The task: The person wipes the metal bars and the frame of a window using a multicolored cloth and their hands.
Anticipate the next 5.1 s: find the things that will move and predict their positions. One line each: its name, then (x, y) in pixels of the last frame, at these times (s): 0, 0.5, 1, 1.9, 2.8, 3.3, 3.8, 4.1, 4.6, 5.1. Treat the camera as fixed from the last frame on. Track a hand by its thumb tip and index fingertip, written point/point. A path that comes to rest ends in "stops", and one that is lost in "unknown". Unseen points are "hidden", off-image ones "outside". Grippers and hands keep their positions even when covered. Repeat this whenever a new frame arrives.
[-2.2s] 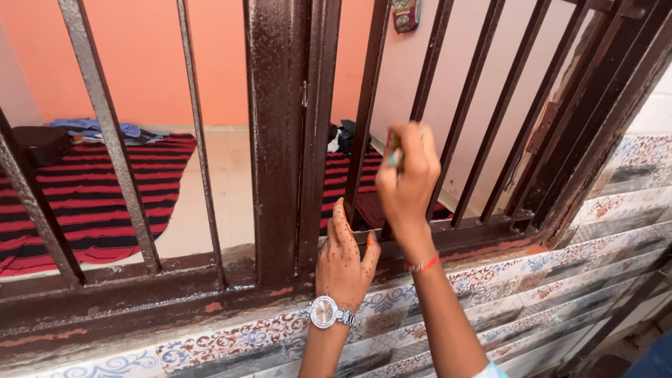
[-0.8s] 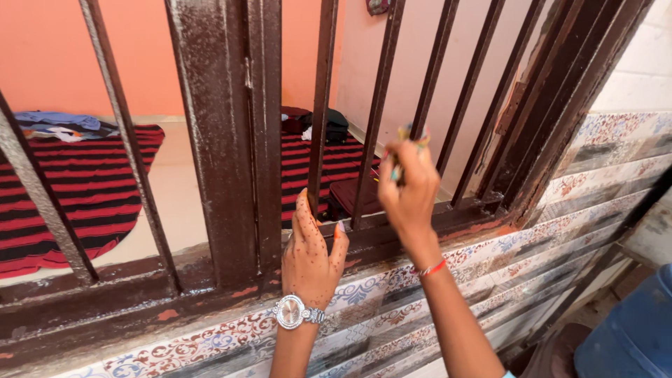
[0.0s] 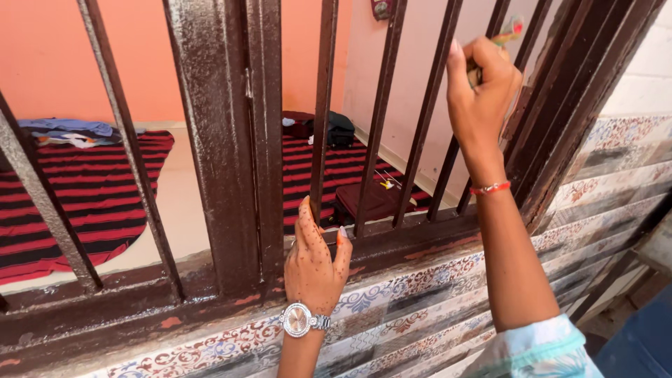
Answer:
multicolored cloth: (496, 47) (474, 107) (460, 153) (449, 195) (589, 58) (521, 80) (488, 164) (470, 204) (481, 229) (430, 248)
right hand: (454, 43)/(468, 67) (441, 103)/(453, 121) (428, 149)/(439, 165) (414, 199)/(415, 202) (554, 52)/(570, 16) (509, 80)/(510, 80) (477, 159)/(480, 164) (460, 204)/(460, 210) (488, 232)/(505, 222) (430, 241)/(429, 231)

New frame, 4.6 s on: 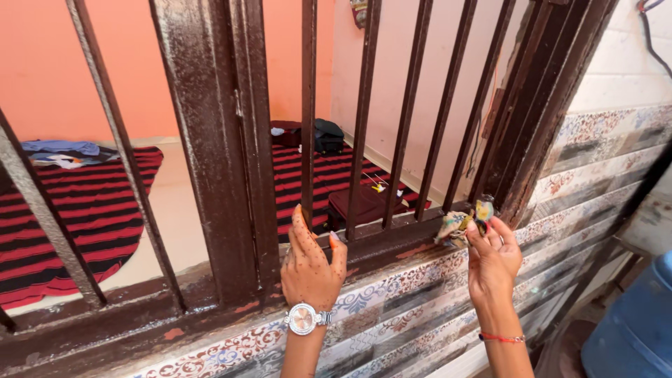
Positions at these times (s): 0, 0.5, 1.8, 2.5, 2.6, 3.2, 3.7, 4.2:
multicolored cloth: (465, 224) (418, 243) hidden (423, 232) (415, 235) (354, 260) (420, 239) (420, 234)
left hand: (330, 235)/(293, 206) (329, 234)/(293, 207) (345, 247)/(290, 209) (344, 250)/(295, 207) (337, 255)/(294, 208) (328, 266)/(298, 208) stops
right hand: (471, 226)/(486, 215) (418, 238)/(416, 227) (370, 270)/(384, 243) (424, 243)/(424, 228) (452, 226)/(449, 220) (335, 276)/(340, 254) (433, 251)/(416, 235) (424, 232)/(419, 227)

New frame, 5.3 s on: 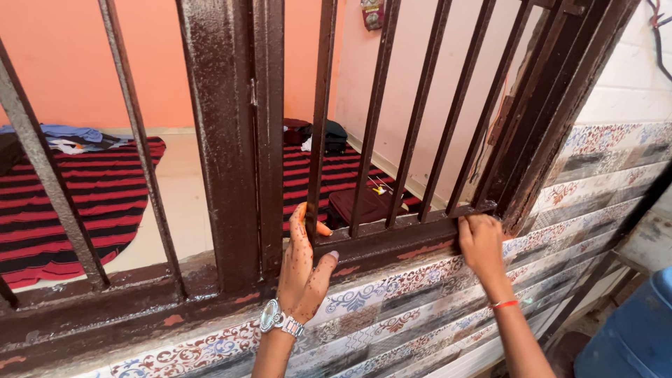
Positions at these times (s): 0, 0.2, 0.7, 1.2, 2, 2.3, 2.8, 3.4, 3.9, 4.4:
multicolored cloth: hidden hidden (334, 251) (432, 235) (339, 266) (383, 243) (446, 229) (333, 270) (454, 223) hidden
right hand: (465, 217)/(463, 223) (461, 221)/(458, 222) (322, 281)/(320, 262) (442, 231)/(438, 229) (329, 275)/(331, 251) (385, 248)/(387, 244) (436, 233)/(445, 223) (338, 290)/(334, 254) (461, 229)/(459, 216) (315, 299)/(318, 256)

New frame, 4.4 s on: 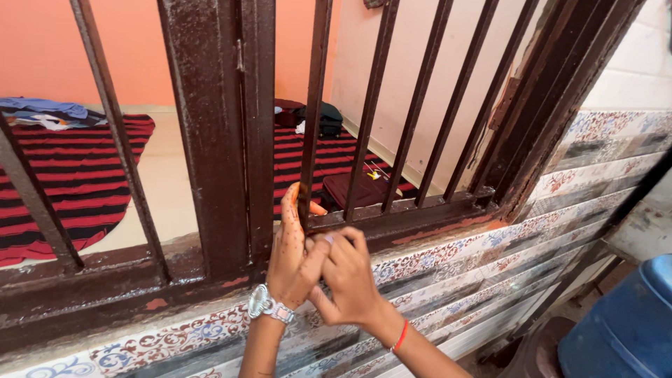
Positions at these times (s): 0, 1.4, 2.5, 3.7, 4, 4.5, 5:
multicolored cloth: hidden (403, 107) (300, 155) (422, 82) (409, 141) (406, 141) (487, 79)
right hand: (304, 287)/(308, 243) (401, 110)/(412, 98) (286, 163)/(287, 153) (445, 99)/(441, 64) (369, 159)/(375, 132) (387, 170)/(396, 131) (489, 82)/(499, 74)

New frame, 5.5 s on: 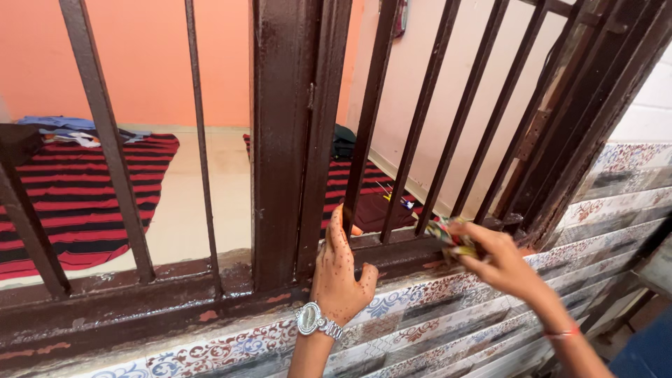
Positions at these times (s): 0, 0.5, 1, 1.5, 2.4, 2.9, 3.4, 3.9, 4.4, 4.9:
multicolored cloth: (452, 239) (495, 170) (489, 235) (446, 241) (385, 257) (453, 254) (383, 274) (408, 252) (502, 232) (454, 240)
right hand: (461, 244)/(445, 237) (487, 184)/(487, 173) (469, 237)/(467, 241) (432, 254)/(432, 246) (384, 279)/(368, 251) (464, 255)/(466, 240) (374, 285)/(376, 257) (402, 270)/(411, 250) (472, 248)/(487, 232) (337, 310)/(354, 263)

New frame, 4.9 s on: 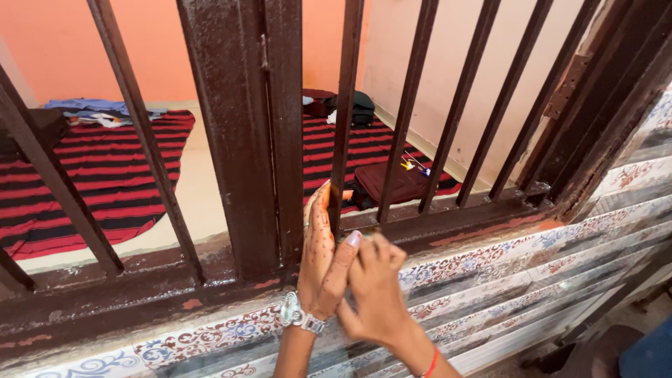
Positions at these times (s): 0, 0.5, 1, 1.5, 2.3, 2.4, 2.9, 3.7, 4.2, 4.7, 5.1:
multicolored cloth: (462, 217) (398, 229) (456, 220) (507, 212) (428, 265) (422, 265) (411, 297) (382, 246) (412, 242) (468, 219) (469, 205)
left hand: (353, 236)/(329, 185) (355, 233)/(328, 184) (367, 241)/(329, 183) (369, 244)/(322, 184) (420, 321)/(397, 287) (424, 310)/(393, 276) (379, 285)/(380, 280) (403, 288)/(367, 260) (439, 267)/(396, 232) (498, 257)/(448, 201) (516, 238)/(462, 198)
right hand: (327, 298)/(347, 246) (398, 251)/(403, 229) (506, 209)/(502, 206) (503, 238)/(501, 222) (442, 281)/(439, 253) (441, 280)/(432, 256) (457, 273)/(458, 261) (441, 277)/(436, 244) (436, 274)/(438, 230) (461, 248)/(479, 214) (487, 238)/(489, 206)

